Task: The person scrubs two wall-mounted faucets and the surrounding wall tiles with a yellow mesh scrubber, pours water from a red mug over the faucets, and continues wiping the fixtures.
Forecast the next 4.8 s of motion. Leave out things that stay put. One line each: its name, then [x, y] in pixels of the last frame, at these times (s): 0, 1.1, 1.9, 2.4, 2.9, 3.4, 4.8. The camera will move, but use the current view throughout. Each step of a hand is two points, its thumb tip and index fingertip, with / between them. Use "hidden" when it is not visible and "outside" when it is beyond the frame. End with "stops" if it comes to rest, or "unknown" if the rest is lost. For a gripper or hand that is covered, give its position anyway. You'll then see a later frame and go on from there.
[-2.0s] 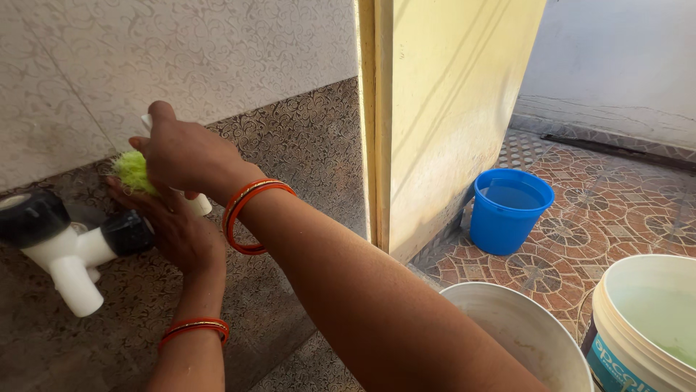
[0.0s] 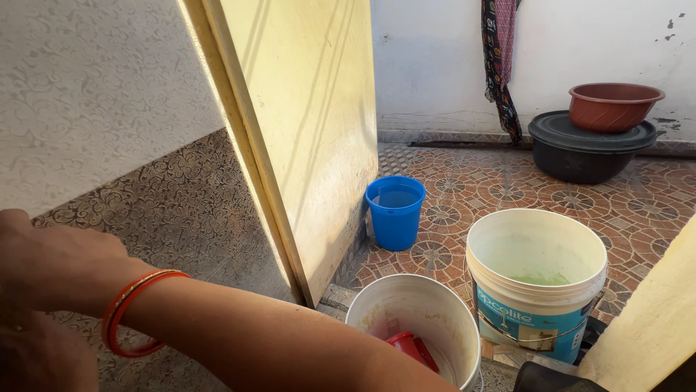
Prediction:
yellow-green mesh scrubber: hidden outside [56, 299] [92, 279] [33, 340] outside outside
left hand: [57, 314]/[1, 284] [50, 289]/outside [109, 311]/[59, 281] [130, 317]/[74, 287] outside/[34, 356] outside [14, 381]/[45, 354]
right hand: outside/[22, 236] [135, 286]/[135, 259] [132, 286]/[130, 273] [94, 285]/[119, 283] [31, 356]/[48, 316] outside [16, 324]/outside

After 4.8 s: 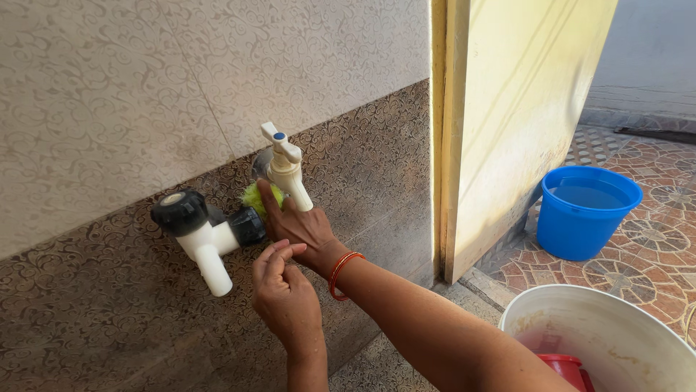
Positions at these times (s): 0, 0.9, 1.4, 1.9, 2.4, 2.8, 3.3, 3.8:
yellow-green mesh scrubber: [260, 197] [264, 185] [343, 196] [347, 189] [333, 187] [332, 188] [327, 190] [329, 205]
right hand: [271, 219]/[264, 177] [272, 206]/[266, 163] [356, 180]/[358, 160] [324, 162]/[321, 149] [305, 156]/[307, 147] [305, 151]/[310, 143] [304, 151]/[306, 145] [310, 161]/[312, 152]

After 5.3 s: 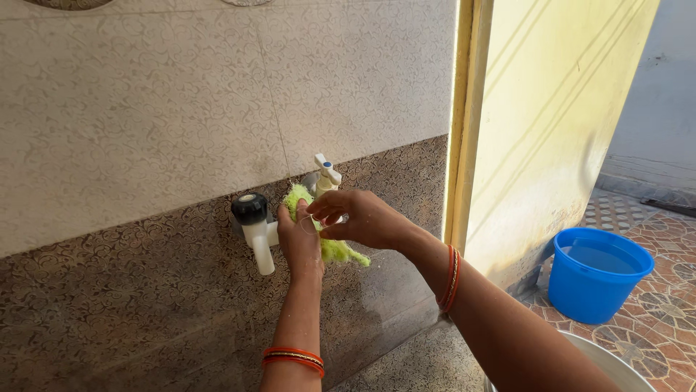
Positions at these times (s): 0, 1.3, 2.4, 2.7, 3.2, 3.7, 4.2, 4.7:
yellow-green mesh scrubber: [312, 221] [316, 215] [315, 209] [311, 206] [313, 209] [314, 209] [312, 203] [315, 201]
left hand: [299, 197]/[287, 197] [316, 183]/[311, 177] [310, 196]/[315, 177] [309, 187]/[315, 175] [309, 183]/[315, 176] [314, 184]/[315, 182] [312, 189]/[313, 178] [313, 188]/[312, 174]
right hand: [321, 233]/[311, 211] [322, 180]/[315, 169] [322, 176]/[321, 161] [324, 178]/[328, 181] stops

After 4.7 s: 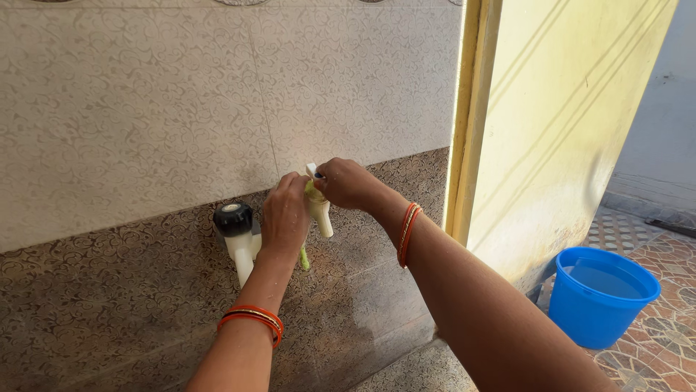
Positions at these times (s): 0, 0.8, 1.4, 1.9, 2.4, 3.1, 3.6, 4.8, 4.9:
yellow-green mesh scrubber: [308, 207] [305, 212] [307, 209] [352, 237] [388, 228] [361, 197] [353, 212] [349, 204] [349, 204]
left hand: [307, 193]/[307, 179] [305, 216]/[303, 195] [303, 195]/[305, 178] [353, 230]/[350, 211] [318, 204]/[335, 198] [318, 222]/[313, 220] [326, 220]/[319, 216] [338, 199]/[329, 189] [337, 201]/[330, 189]
right hand: [316, 182]/[323, 188] [316, 181]/[322, 185] [345, 185]/[333, 171] [350, 200]/[349, 201] [382, 202]/[383, 196] [398, 184]/[385, 174] [391, 180]/[369, 188] [354, 192]/[375, 174] [355, 194]/[374, 174]

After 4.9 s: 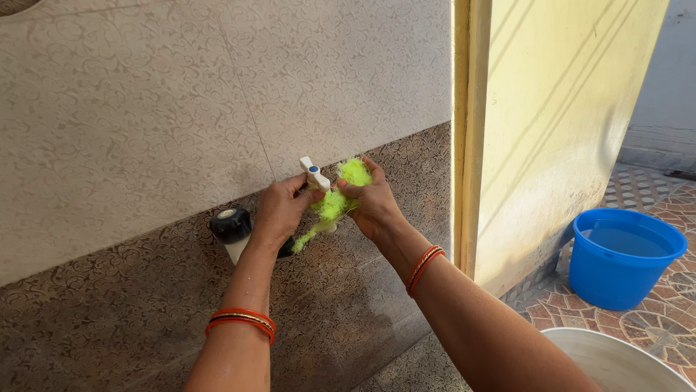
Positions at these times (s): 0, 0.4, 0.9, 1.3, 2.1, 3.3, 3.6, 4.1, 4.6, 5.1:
yellow-green mesh scrubber: [339, 195] [338, 196] [338, 194] [335, 192] [345, 195] [333, 198] [329, 200] [328, 202] [330, 216] [339, 188]
left hand: [325, 193]/[317, 181] [325, 196]/[319, 182] [329, 191]/[319, 175] [329, 189]/[309, 183] [329, 189]/[310, 187] [328, 187]/[307, 189] [323, 189]/[314, 181] [322, 187]/[314, 180] [336, 210]/[316, 175] [306, 192]/[310, 179]
right hand: [344, 184]/[364, 159] [341, 184]/[362, 158] [337, 182]/[358, 155] [333, 183]/[359, 153] [336, 194]/[391, 153] [333, 216]/[333, 183] [328, 226]/[329, 186] [310, 226]/[329, 187] [328, 231]/[335, 204] [340, 200]/[345, 169]

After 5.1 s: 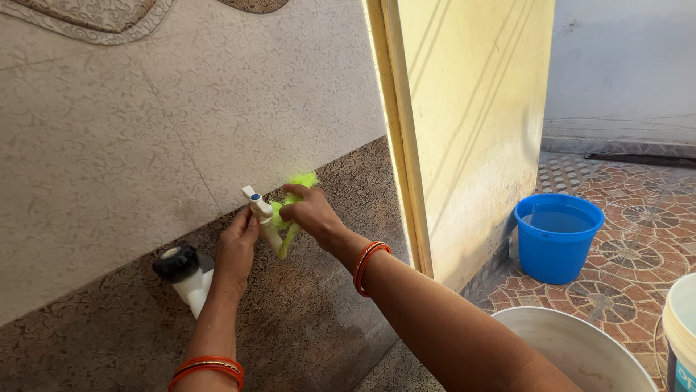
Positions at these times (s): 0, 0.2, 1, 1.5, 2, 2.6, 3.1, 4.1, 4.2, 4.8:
yellow-green mesh scrubber: [288, 207] [286, 202] [280, 223] [276, 221] [282, 227] [288, 208] stops
right hand: [290, 218]/[291, 187] [272, 209]/[272, 188] [270, 203]/[274, 202] [272, 205]/[277, 204] [278, 205]/[284, 218] [274, 204]/[282, 207] [274, 208]/[278, 214] [275, 207]/[280, 211] stops

